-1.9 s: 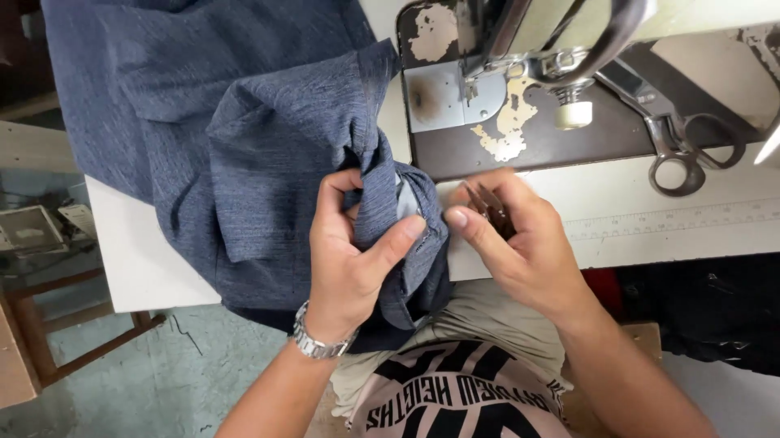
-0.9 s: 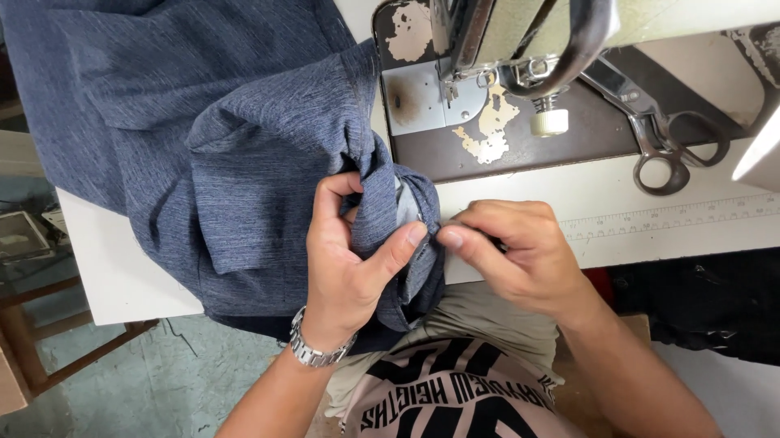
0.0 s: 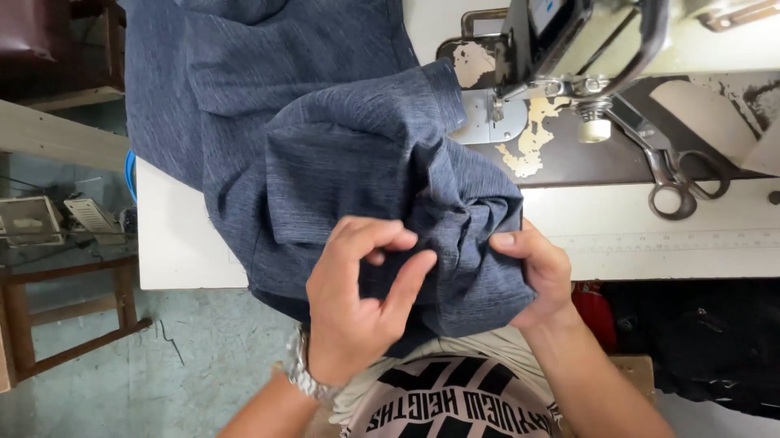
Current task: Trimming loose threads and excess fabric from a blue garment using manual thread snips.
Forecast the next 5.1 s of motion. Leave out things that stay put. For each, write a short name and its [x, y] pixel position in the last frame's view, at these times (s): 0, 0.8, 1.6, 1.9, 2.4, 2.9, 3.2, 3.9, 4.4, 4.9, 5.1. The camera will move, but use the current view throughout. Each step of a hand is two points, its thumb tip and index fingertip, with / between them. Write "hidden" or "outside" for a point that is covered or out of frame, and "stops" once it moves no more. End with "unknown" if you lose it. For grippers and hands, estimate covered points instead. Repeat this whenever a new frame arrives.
blue denim garment: [323, 164] [311, 163] [331, 140] [331, 135] [341, 143] [338, 145] [336, 150] [335, 115] [318, 130] [333, 162] [338, 163]
small dark thread snips: hidden [522, 227] [533, 227] [518, 218] [517, 210] [517, 229] [512, 232] [573, 312] [471, 284] [540, 266] [476, 240]
left hand: [427, 256]/[400, 234] [455, 283]/[496, 204] [458, 269]/[448, 271] [447, 269]/[448, 269] [446, 264]/[447, 269] [449, 280]/[452, 273] [450, 289]/[444, 284] [422, 240]/[443, 251] [330, 331]/[331, 290] [428, 290]/[429, 285] [416, 304]/[425, 309]
right hand: [497, 238]/[456, 217] [467, 252]/[485, 235] [472, 264]/[495, 231] [464, 250]/[476, 222] [461, 244]/[473, 215] [466, 275]/[458, 225] [463, 270]/[468, 250] [513, 329]/[509, 293] [455, 263]/[445, 251] [499, 266]/[491, 250] [426, 265]/[450, 268]

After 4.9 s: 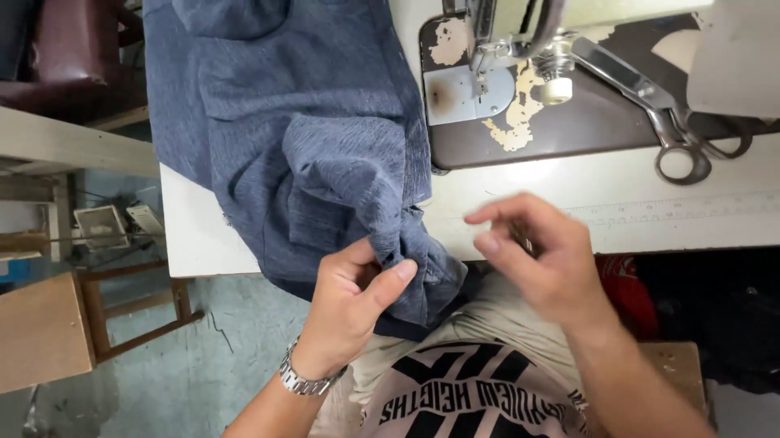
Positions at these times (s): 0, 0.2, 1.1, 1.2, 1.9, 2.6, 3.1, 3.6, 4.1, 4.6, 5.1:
blue denim garment: [311, 146] [312, 146] [280, 176] [284, 173] [300, 151] [308, 146] [312, 148] [316, 146] [317, 146] [323, 148] [316, 152]
small dark thread snips: [522, 236] [447, 212] [392, 232] [436, 246] [496, 216] [506, 277] [509, 280] [511, 281] [513, 283] stops
left hand: [410, 265]/[415, 261] [399, 279]/[411, 285] [339, 276]/[338, 294] [342, 274]/[357, 284] [440, 256]/[437, 251] [463, 263]/[461, 253] [461, 263]/[457, 256] [464, 259]/[463, 251] [464, 262]/[464, 254] [464, 263]/[461, 255] [468, 270]/[466, 267]
right hand: [479, 238]/[473, 223] [398, 238]/[424, 241] [351, 252]/[380, 256] [388, 275]/[405, 266] [457, 229]/[457, 224] [478, 271]/[477, 266] [482, 274]/[478, 271] [482, 274]/[476, 266] [484, 274]/[480, 265] stops

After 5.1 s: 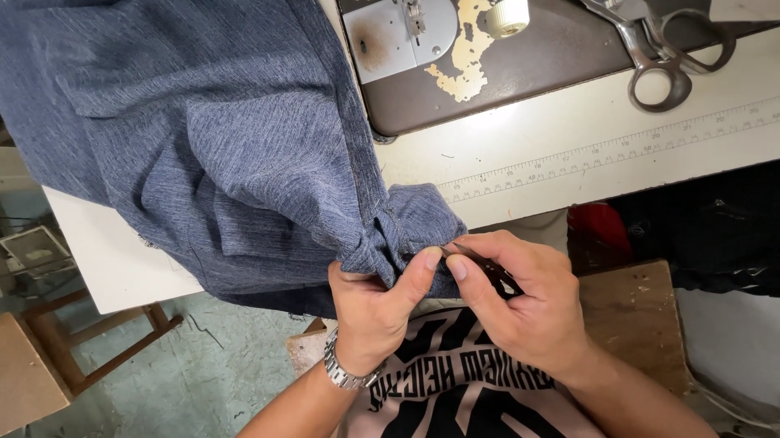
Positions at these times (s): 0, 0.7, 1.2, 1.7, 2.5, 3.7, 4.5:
left hand: [434, 253]/[432, 249] [438, 254]/[435, 254] [440, 255]/[437, 245] [439, 258]/[436, 264] [440, 258]/[438, 259] [442, 262]/[441, 264] [444, 265]/[433, 287]
right hand: [454, 264]/[448, 251] [456, 266]/[458, 247] [471, 254]/[466, 241] [454, 267]/[449, 254] [467, 260]/[468, 245] [463, 266]/[467, 253] [458, 269]/[460, 257]

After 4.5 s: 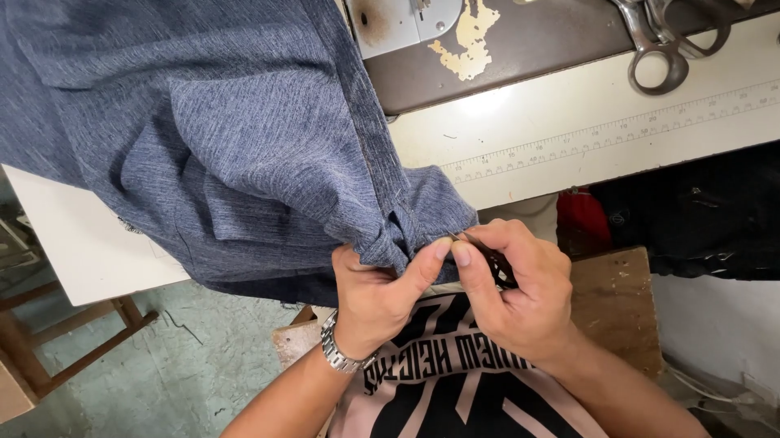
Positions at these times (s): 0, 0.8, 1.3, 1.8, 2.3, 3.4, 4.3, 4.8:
blue denim garment: [219, 134] [219, 136] [223, 133] [222, 132] [225, 130] [219, 139] [211, 161] [223, 148]
small dark thread snips: [492, 259] [487, 249] [493, 249] [493, 249] [505, 244] [479, 228] [451, 239] [494, 250]
left hand: [446, 247]/[434, 270] [454, 242]/[448, 234] [445, 243]/[438, 234] [446, 250]/[437, 238] [443, 249]/[435, 229] [445, 246]/[441, 255] [347, 248]/[320, 296] [410, 255]/[407, 238]
right hand: [461, 250]/[462, 239] [472, 237]/[470, 258] [471, 236]/[468, 253] [471, 238]/[465, 251] [483, 232]/[471, 237] [466, 241]/[479, 230] [416, 262]/[430, 253] [465, 256]/[455, 251]

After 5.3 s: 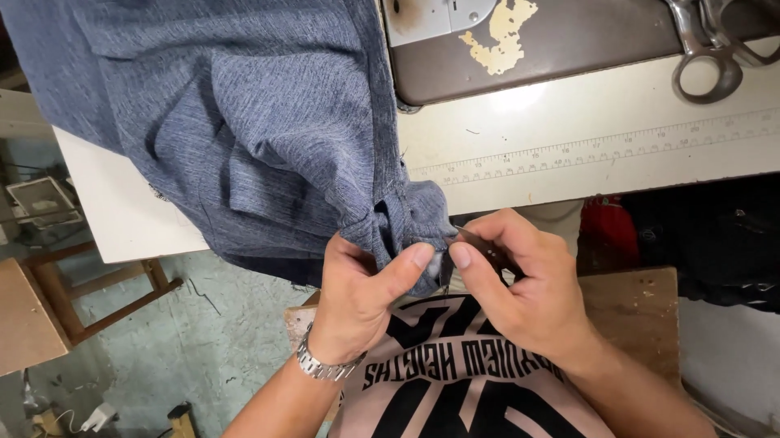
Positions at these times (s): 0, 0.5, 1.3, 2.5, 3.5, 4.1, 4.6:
small dark thread snips: [494, 255] [498, 257] [501, 261] [504, 265] [504, 266] [502, 264] [506, 271]
left hand: [430, 247]/[428, 222] [440, 244]/[422, 228] [446, 246]/[435, 232] [448, 246]/[439, 235] stops
right hand: [459, 250]/[464, 252] [463, 251]/[471, 255] [470, 255]/[475, 259] [471, 257]/[476, 261] [472, 256]/[479, 260] stops

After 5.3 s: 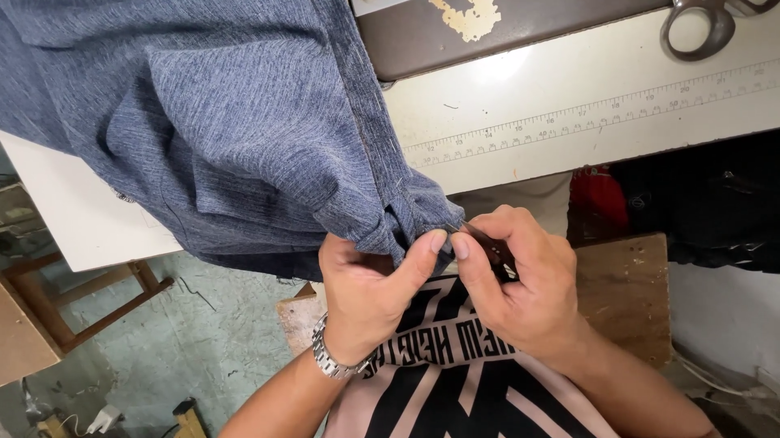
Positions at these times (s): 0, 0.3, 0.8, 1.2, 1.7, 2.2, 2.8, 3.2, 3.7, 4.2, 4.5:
blue denim garment: [213, 122] [214, 122] [221, 123] [210, 126] [182, 133] [179, 139] [176, 124] [178, 116] [196, 113] [212, 113] [204, 117]
small dark thread snips: [494, 251] [493, 257] [581, 235] [488, 222] [465, 226] [463, 234] [459, 235] [499, 183] [558, 106] [561, 123] [537, 117]
left hand: [438, 234]/[430, 222] [440, 235]/[430, 220] [437, 233]/[426, 214] [426, 241]/[410, 219] [401, 242]/[375, 224] [405, 245]/[386, 238] [361, 224]/[350, 219] [330, 150]/[354, 120] [411, 229]/[406, 196] [423, 225]/[401, 245] [407, 217]/[393, 242]
right hand: [461, 242]/[471, 238] [460, 244]/[470, 234] [566, 232]/[564, 248] [452, 250]/[474, 233] [434, 259]/[433, 218] [440, 257]/[437, 226] [410, 335]/[423, 195] [482, 178]/[409, 109] [488, 181]/[474, 129] [488, 204]/[493, 133] [473, 191]/[464, 129]

